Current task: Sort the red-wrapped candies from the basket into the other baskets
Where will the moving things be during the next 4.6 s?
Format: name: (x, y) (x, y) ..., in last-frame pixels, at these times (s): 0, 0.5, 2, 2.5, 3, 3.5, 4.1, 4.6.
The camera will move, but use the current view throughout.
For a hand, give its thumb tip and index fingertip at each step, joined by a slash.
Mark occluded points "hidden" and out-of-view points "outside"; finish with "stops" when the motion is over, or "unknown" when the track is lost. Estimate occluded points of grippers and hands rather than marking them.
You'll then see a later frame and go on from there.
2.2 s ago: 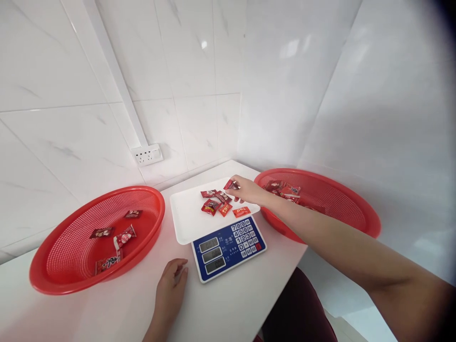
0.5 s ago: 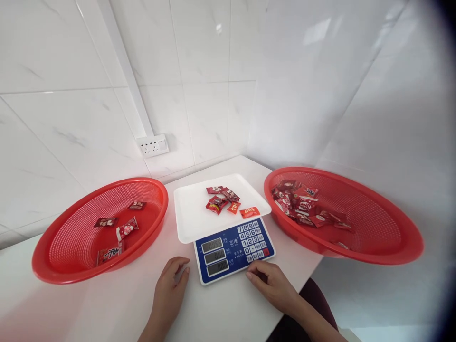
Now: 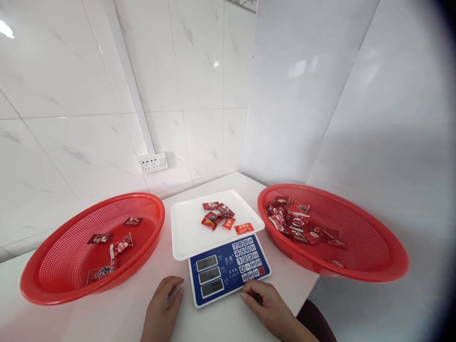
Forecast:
bright orange-red candy packet: (244, 228) (244, 228) (244, 228) (244, 228) (244, 228) (242, 231) (249, 300) (247, 311)
right hand: (242, 292)/(247, 305) (244, 295)/(248, 306) (245, 292)/(247, 303) (246, 292)/(249, 304) (252, 273)/(246, 268) (244, 238)/(237, 228) (244, 305)/(250, 316) (241, 315)/(248, 327)

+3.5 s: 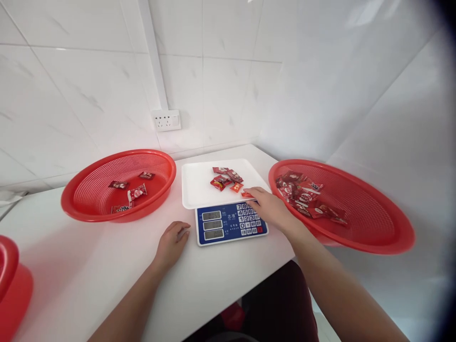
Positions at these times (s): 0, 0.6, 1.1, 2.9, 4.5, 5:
red plastic basket with white sticker: (12, 285) (12, 285) (12, 285) (12, 285) hidden (124, 197)
bright orange-red candy packet: (247, 194) (244, 246) (241, 253) (241, 259) stops
left hand: (186, 231)/(190, 228) (186, 232)/(190, 228) (187, 231)/(190, 228) (167, 218)/(167, 206) unknown
right hand: (249, 200)/(243, 191) (239, 247)/(243, 256) (235, 254)/(240, 263) (232, 261)/(243, 267) (235, 261)/(238, 266) (235, 261)/(239, 267)

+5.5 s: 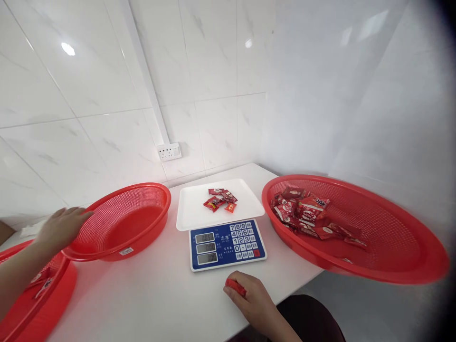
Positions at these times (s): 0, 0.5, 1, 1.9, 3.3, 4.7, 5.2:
red plastic basket with white sticker: (118, 221) (109, 226) stops
bright orange-red candy packet: (236, 286) (237, 283) (236, 284) (234, 280) (236, 282) (256, 235) (211, 204)
bunch of red and yellow candy packets: (214, 203) (216, 205) (162, 191) (113, 237) stops
bunch of small red candy packets: (229, 200) (229, 200) (229, 200) (233, 197) hidden (138, 217) (138, 217)
left hand: (82, 220)/(96, 216) (225, 208)/(226, 201) (165, 191)/(170, 194) (242, 202)/(237, 192) (195, 202)/(194, 192) outside (269, 319)/(271, 321)
right hand: (226, 285)/(231, 294) (226, 283)/(230, 291) (227, 284)/(232, 293) (227, 283)/(230, 289) (227, 284)/(231, 293) (246, 237)/(243, 229) (236, 185)/(236, 166)

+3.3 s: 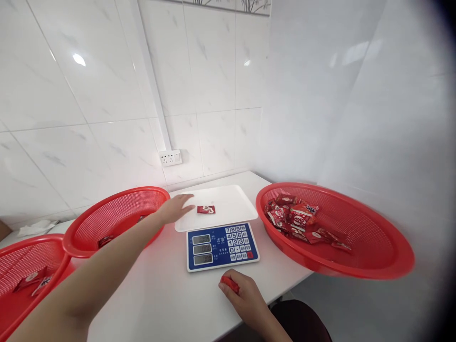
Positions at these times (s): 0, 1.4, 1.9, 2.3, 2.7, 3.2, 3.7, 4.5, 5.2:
bright orange-red candy packet: (230, 283) (251, 238) (209, 208) stops
bunch of red and white candy packets: hidden hidden hidden hidden hidden hidden (330, 252) (255, 195) (218, 208)
left hand: (194, 204)/(193, 195) outside (259, 313)/(262, 317) (260, 311)/(265, 313) (260, 310)/(264, 314) (258, 309)/(265, 312) (257, 308)/(265, 312) (257, 310)/(266, 313) (257, 313)/(266, 314)
right hand: (222, 281)/(225, 291) (240, 236)/(238, 230) (232, 189)/(233, 172) unknown

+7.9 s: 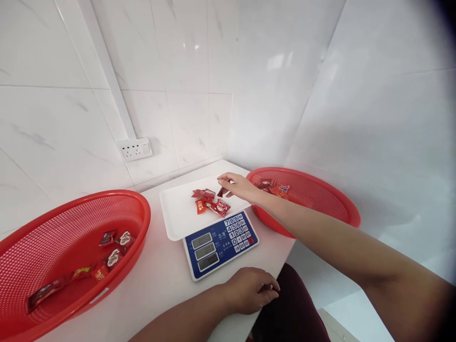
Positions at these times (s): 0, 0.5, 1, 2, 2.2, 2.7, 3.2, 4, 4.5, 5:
dark red candy packet with white lettering: (224, 189) (274, 254) (272, 267) (267, 266) (266, 267) (266, 265) (268, 262) (268, 258) (268, 258) (265, 252)
left hand: (278, 297)/(283, 294) (277, 299)/(282, 297) (277, 295)/(281, 296) (271, 291)/(265, 290) (270, 290)/(266, 289) (269, 290)/(266, 288) (269, 284)/(276, 280) (269, 279)/(279, 274) (270, 279)/(279, 273) (264, 273)/(267, 258)
right hand: (218, 182)/(217, 181) (266, 233)/(269, 247) (266, 244)/(265, 257) (267, 248)/(265, 258) (267, 249)/(264, 258) (265, 247)/(262, 256) (265, 242)/(262, 252) (267, 239)/(262, 250) (267, 239)/(262, 250) (270, 238)/(259, 246)

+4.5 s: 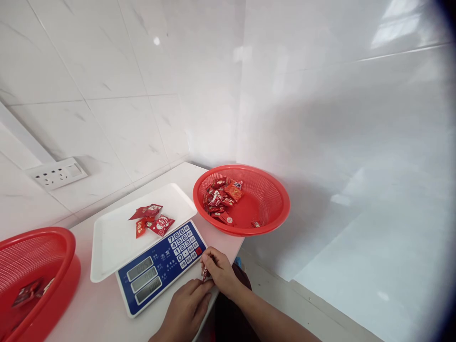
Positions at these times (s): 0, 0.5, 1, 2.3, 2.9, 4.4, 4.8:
dark red candy packet with white lettering: (206, 273) (203, 267) (202, 268) (191, 279) (192, 282) (194, 285) (194, 285)
left hand: (208, 295)/(218, 284) (202, 289)/(207, 271) (196, 280)/(198, 266) (196, 278)/(194, 291) (197, 280)/(199, 293) (200, 280)/(198, 297) (200, 280)/(199, 298)
right hand: (203, 254)/(202, 264) (203, 253)/(198, 261) (202, 255)/(197, 262) (196, 272)/(197, 288) (197, 268)/(202, 286) (196, 265)/(209, 276) (196, 266)/(208, 277)

